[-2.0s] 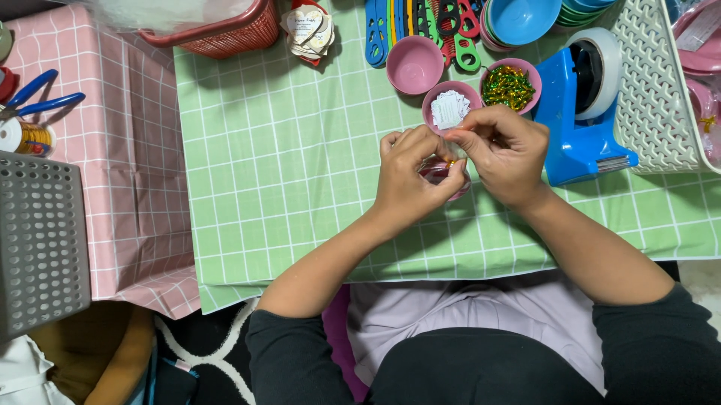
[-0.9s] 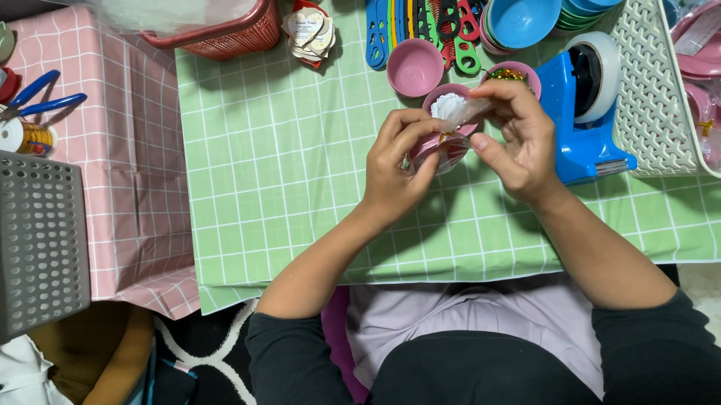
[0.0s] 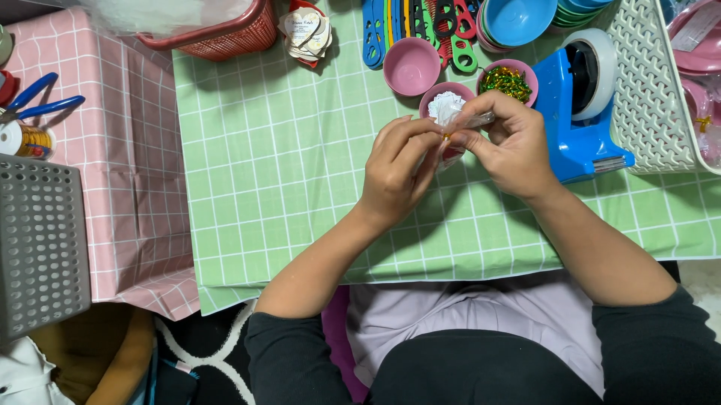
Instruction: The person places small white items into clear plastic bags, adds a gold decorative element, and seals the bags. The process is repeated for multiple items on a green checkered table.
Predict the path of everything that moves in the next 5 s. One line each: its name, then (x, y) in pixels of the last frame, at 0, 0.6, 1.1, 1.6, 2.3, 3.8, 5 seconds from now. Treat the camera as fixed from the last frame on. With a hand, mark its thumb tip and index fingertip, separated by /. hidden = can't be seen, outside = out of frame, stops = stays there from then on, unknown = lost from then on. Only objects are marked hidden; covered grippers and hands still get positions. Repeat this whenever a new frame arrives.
pink bowl in clear bag with gold tie: (443, 152) (449, 177) (435, 173) (424, 164) (436, 174) (439, 165) hidden
left hand: (445, 141)/(442, 140) (436, 135)/(423, 119) (448, 144)/(440, 137) (442, 152)/(427, 152) (452, 156)/(444, 157) (428, 127)/(417, 119) (396, 113)/(405, 100)
right hand: (447, 131)/(455, 117) (443, 131)/(447, 105) (454, 123)/(454, 121) (456, 120)/(457, 124) (446, 125)/(448, 122) (439, 134)/(449, 101) unknown

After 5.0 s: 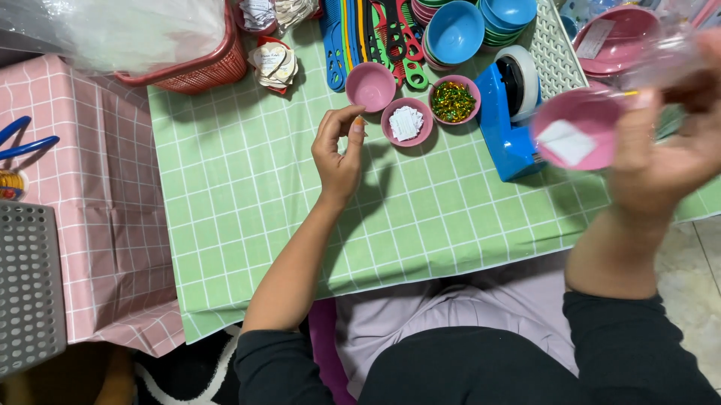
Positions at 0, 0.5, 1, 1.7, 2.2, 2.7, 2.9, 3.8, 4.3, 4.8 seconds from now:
small pink bowl: (370, 87) (370, 87) (370, 87) (368, 78) (359, 73) (356, 160) (364, 171) (405, 194) stops
clear plastic bag: hidden hidden hidden hidden hidden hidden (97, 60) (360, 129) (367, 103) (396, 98)
left hand: (358, 123)/(364, 111) (357, 122)/(364, 115) (346, 116)/(351, 110) (306, 106)/(304, 88) (273, 102)/(270, 91) (120, 54)/(107, 51) (97, 45)/(101, 52) (318, 120)/(274, 81) (296, 128)/(276, 118) (362, 155)/(338, 125)

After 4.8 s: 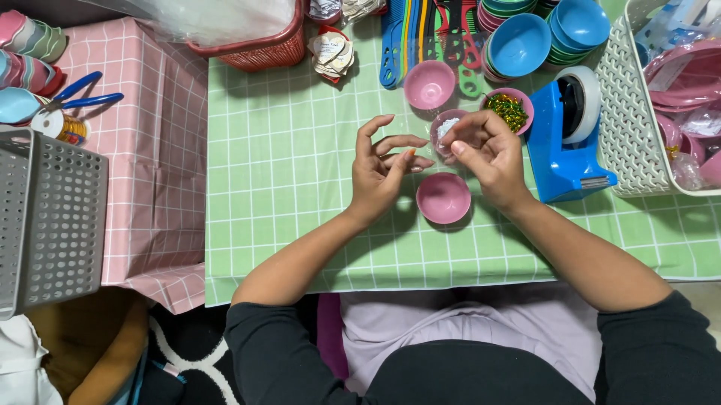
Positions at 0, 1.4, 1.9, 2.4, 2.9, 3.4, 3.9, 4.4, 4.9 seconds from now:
small pink bowl: (443, 198) (443, 198) (443, 198) (442, 198) (469, 138) (428, 127) (422, 131) (414, 128) (401, 123)
clear plastic bag: (453, 101) (423, 210) (423, 207) (377, 208) (399, 202) (417, 191) (412, 177) stops
left hand: (408, 152)/(390, 119) (421, 163)/(426, 148) (397, 162)/(392, 173) (359, 143)/(360, 153) (376, 141)/(375, 147) (397, 156)/(397, 160) (394, 138)/(392, 139) (388, 126)/(386, 112) (378, 120)/(383, 95)
right hand: (454, 140)/(458, 126) (444, 157)/(449, 158) (444, 155)/(445, 174) (429, 177)/(425, 162) (491, 120)/(496, 122) (457, 117)/(467, 115) (440, 109)/(436, 100) (426, 132)/(424, 97) (459, 129)/(451, 122)

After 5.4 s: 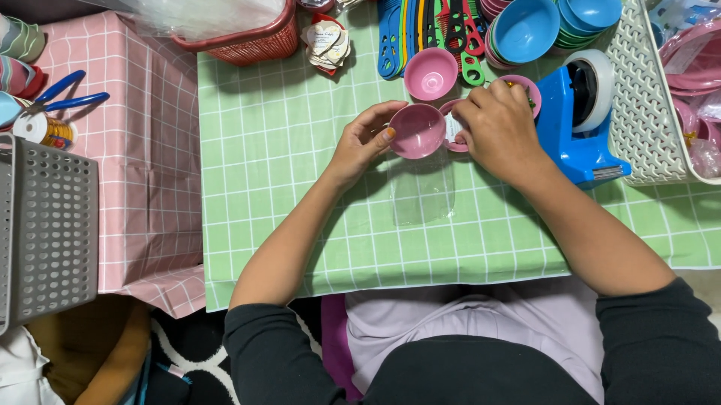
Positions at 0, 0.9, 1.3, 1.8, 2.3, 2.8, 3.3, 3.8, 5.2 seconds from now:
small pink bowl: (416, 130) (420, 133) (422, 134) (422, 134) (418, 127) (415, 142) (413, 162) (411, 167) (405, 157)
clear plastic bag: (421, 180) (423, 181) (423, 183) (425, 183) (423, 181) (417, 172) (412, 190) (415, 184) (417, 136)
small white paper label: hidden (469, 103) (433, 110) (415, 129) (417, 126) (414, 137) (407, 156) (408, 166) (398, 154)
left hand: (394, 127)/(400, 101) (397, 134)/(407, 111) (400, 134)/(408, 107) (403, 133)/(409, 105) (394, 124)/(402, 100) (392, 122)/(393, 122) (392, 127)/(388, 134) (392, 126)/(388, 130) (443, 179)/(386, 100)
right hand: (461, 136)/(460, 114) (484, 98)/(480, 93) (449, 106)/(445, 105) (431, 121)/(420, 122) (438, 125)/(430, 95) (435, 127)/(425, 115) (431, 141)/(424, 132) (431, 133)/(435, 136) (427, 125)/(447, 126)

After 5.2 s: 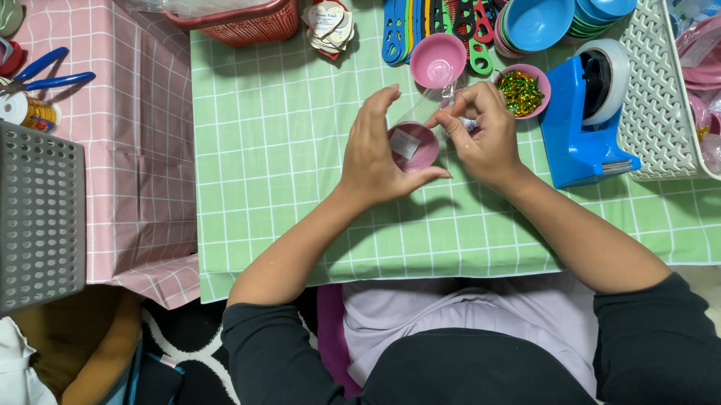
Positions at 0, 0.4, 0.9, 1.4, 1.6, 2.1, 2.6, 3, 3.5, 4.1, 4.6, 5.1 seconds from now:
small pink bowl: (411, 147) (409, 142) (422, 157) (408, 140) (417, 145) (421, 150) (417, 157) (432, 137) (450, 121) (421, 156) (421, 159) (434, 187)
clear plastic bag: (425, 126) (436, 125) (454, 141) (424, 115) (429, 121) (426, 130) (423, 136) (441, 116) (468, 93) (424, 139) (422, 141) (432, 170)
small white paper label: (404, 144) (409, 141) (421, 156) (409, 138) (417, 145) (420, 149) (414, 157) (424, 139) (438, 127) (420, 156) (428, 174) (435, 190)
left hand: (450, 171)/(394, 87) (429, 155)/(404, 94) (436, 176)/(433, 110) (444, 157)/(389, 96) (448, 172)/(383, 90) (413, 123)/(420, 116) (398, 120)/(400, 113) (403, 128)/(380, 101) (391, 131)/(388, 120) (421, 135)/(417, 119) (418, 133)/(415, 123) (429, 144)/(429, 143)
right hand: (434, 114)/(455, 116) (456, 104)/(476, 102) (470, 93)/(477, 95) (430, 149)/(439, 92) (434, 139)/(433, 95) (434, 134)/(423, 111) (434, 132)/(417, 120) (461, 108)/(442, 97) (482, 93)/(464, 81) (435, 135)/(421, 121) (440, 124)/(417, 126) (441, 137)/(431, 155)

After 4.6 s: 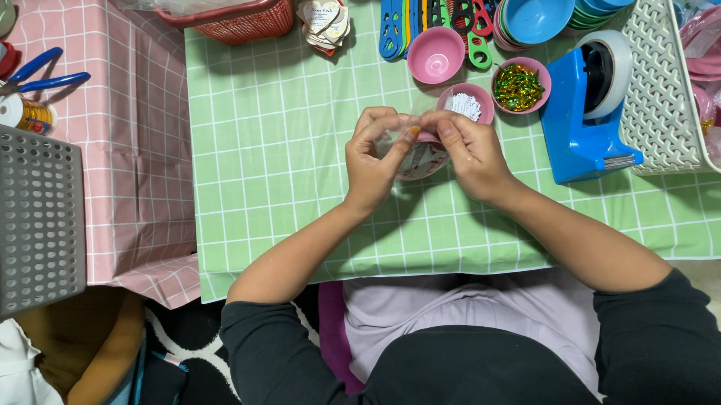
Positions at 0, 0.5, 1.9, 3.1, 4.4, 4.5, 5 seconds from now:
small pink bowl: (419, 155) (432, 183) (429, 179) (437, 181) (434, 213) (433, 213) (428, 168)
clear plastic bag: (420, 137) (430, 166) (424, 161) (427, 160) (430, 200) (430, 199) (422, 160)
small white paper label: (426, 170) (434, 187) (428, 184) hidden (427, 220) (426, 220) (424, 175)
left hand: (416, 129)/(413, 119) (427, 140)/(426, 139) (416, 140)/(397, 105) (416, 135)/(414, 120) (438, 186)/(447, 187) (436, 187)/(446, 188) (413, 146)/(428, 139)
right hand: (438, 120)/(414, 121) (439, 132)/(429, 151) (428, 141)/(428, 155) (420, 154)/(424, 154) (417, 164)/(403, 169) (418, 159)/(410, 161) (531, 72)/(512, 73)

